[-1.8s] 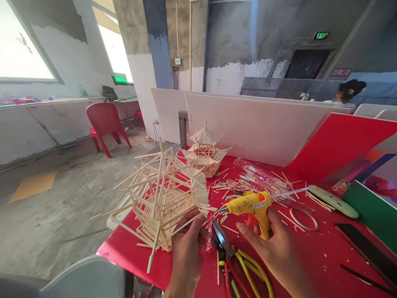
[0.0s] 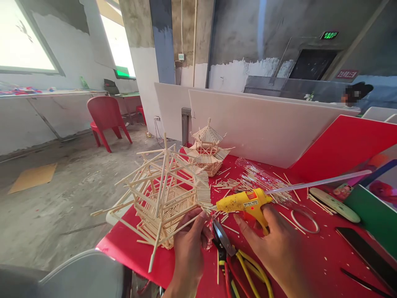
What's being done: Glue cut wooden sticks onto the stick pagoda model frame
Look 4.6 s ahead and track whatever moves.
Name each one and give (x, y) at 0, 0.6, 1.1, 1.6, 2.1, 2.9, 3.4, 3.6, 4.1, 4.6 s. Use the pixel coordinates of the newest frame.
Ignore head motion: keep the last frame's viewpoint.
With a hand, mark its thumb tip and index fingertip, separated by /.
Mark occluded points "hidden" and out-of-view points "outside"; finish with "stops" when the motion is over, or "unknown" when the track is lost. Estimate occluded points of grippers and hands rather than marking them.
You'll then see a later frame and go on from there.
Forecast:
yellow hot glue gun: (247, 202) (249, 202) (252, 206) (253, 208) (250, 208) (248, 208) stops
short cut wooden stick: (205, 210) (204, 212) (204, 224) stops
left hand: (206, 213)/(202, 213) (209, 216)/(199, 211) (210, 229)/(202, 223) (210, 229)/(205, 228) stops
right hand: (240, 218)/(254, 208) (240, 219)/(255, 212) (243, 223)/(258, 220) (244, 225)/(257, 222) (242, 225)/(256, 222) (240, 225)/(254, 219) (239, 225)/(251, 217) stops

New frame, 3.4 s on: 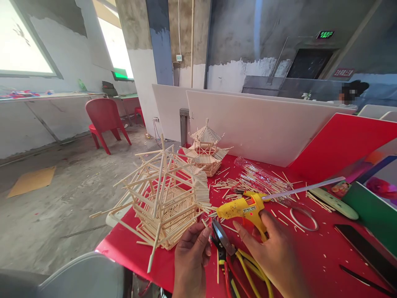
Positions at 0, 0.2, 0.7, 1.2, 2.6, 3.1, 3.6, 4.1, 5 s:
yellow hot glue gun: (246, 207) (245, 207) (244, 207) (244, 207) (244, 207) (244, 207) (244, 207) (245, 207) (236, 202)
short cut wooden stick: (205, 223) (204, 223) (204, 223) (203, 221) (204, 219) (205, 219) (205, 216) (205, 215) (204, 212)
left hand: (209, 229)/(204, 228) (208, 229)/(203, 228) (208, 229)/(203, 229) (208, 228)/(202, 228) (210, 225)/(203, 225) (209, 225)/(204, 223) (209, 223)/(204, 222) (209, 220)/(204, 221) (207, 215)/(200, 213)
right hand: (238, 224)/(250, 216) (238, 224)/(250, 216) (237, 224)/(249, 216) (237, 224)/(249, 216) (237, 224)/(250, 216) (238, 223)/(250, 216) (238, 224)/(250, 216) (238, 223)/(250, 216) (241, 212)/(243, 202)

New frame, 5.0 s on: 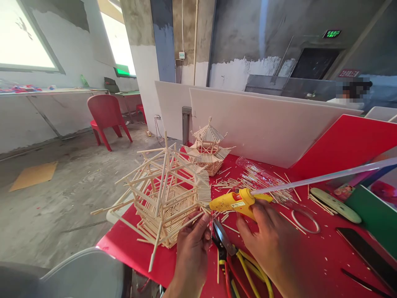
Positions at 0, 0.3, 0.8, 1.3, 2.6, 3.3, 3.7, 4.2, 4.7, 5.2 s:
right hand: (244, 213)/(246, 202) (245, 213)/(246, 202) (245, 212)/(246, 202) (246, 211)/(246, 199) (249, 212)/(248, 202) (251, 209)/(248, 195) (249, 207)/(246, 195) (246, 205)/(243, 192) stops

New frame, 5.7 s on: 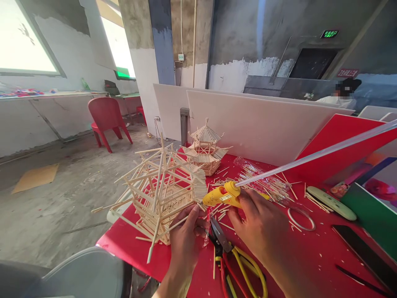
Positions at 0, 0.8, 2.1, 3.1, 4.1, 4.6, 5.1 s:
yellow hot glue gun: (226, 195) (227, 196) (288, 239) (283, 240) stops
short cut wooden stick: (201, 207) (202, 207) (213, 202) stops
left hand: (200, 206)/(199, 210) (200, 208)/(199, 210) (198, 221)/(201, 221) (205, 226)/(203, 248) (214, 247)/(208, 254) (234, 227)/(230, 226) (237, 228)/(233, 230)
right hand: (239, 201)/(235, 190) (240, 202)/(237, 192) (294, 255)/(293, 249) (234, 204)/(235, 216) (284, 266)/(282, 269) (244, 236)/(240, 235) (292, 222)/(295, 219)

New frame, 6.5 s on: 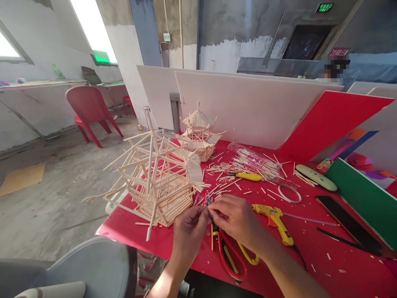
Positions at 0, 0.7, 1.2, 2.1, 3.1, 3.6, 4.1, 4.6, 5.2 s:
left hand: (209, 211)/(212, 218) (207, 207)/(209, 205) (207, 208)/(211, 209) (210, 213)/(210, 215) (208, 213)/(212, 216) (204, 214)/(209, 216) (209, 215)/(208, 213) (191, 194)/(191, 193) (193, 197)/(191, 197)
right hand: (212, 210)/(207, 213) (216, 203)/(207, 202) (210, 202)/(209, 209) (209, 203)/(212, 210) (212, 209)/(204, 210) (216, 205)/(224, 223) (210, 196)/(211, 202) (194, 180)/(195, 183) (195, 183)/(195, 186)

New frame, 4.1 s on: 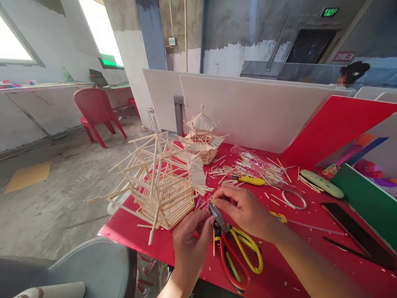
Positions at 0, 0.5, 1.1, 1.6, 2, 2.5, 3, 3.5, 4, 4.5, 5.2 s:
yellow hot glue gun: (279, 218) (279, 218) (279, 218) (279, 218) (279, 218) (279, 218) (276, 217) (253, 205) (244, 204) stops
tiny wooden stick piece: hidden hidden hidden hidden hidden (227, 224) (214, 218) (209, 217) (205, 220) (207, 221) (204, 222)
left hand: (212, 219)/(211, 217) (195, 197)/(194, 195) (197, 200)/(194, 200) (197, 198)/(195, 196) (200, 207)/(197, 215) (233, 229)/(227, 235) (218, 225)/(213, 227) (212, 222)/(208, 229) (207, 225)/(205, 232) (210, 226)/(206, 235) (204, 223)/(205, 218)
right hand: (214, 200)/(214, 206) (198, 183)/(198, 186) (198, 186)/(198, 189) (195, 185)/(196, 188) (200, 189)/(201, 192) (245, 218)/(237, 224) (285, 231)/(282, 225) (248, 228)/(257, 214) (247, 220)/(252, 210) (252, 221)/(254, 210) (252, 222)/(255, 211)

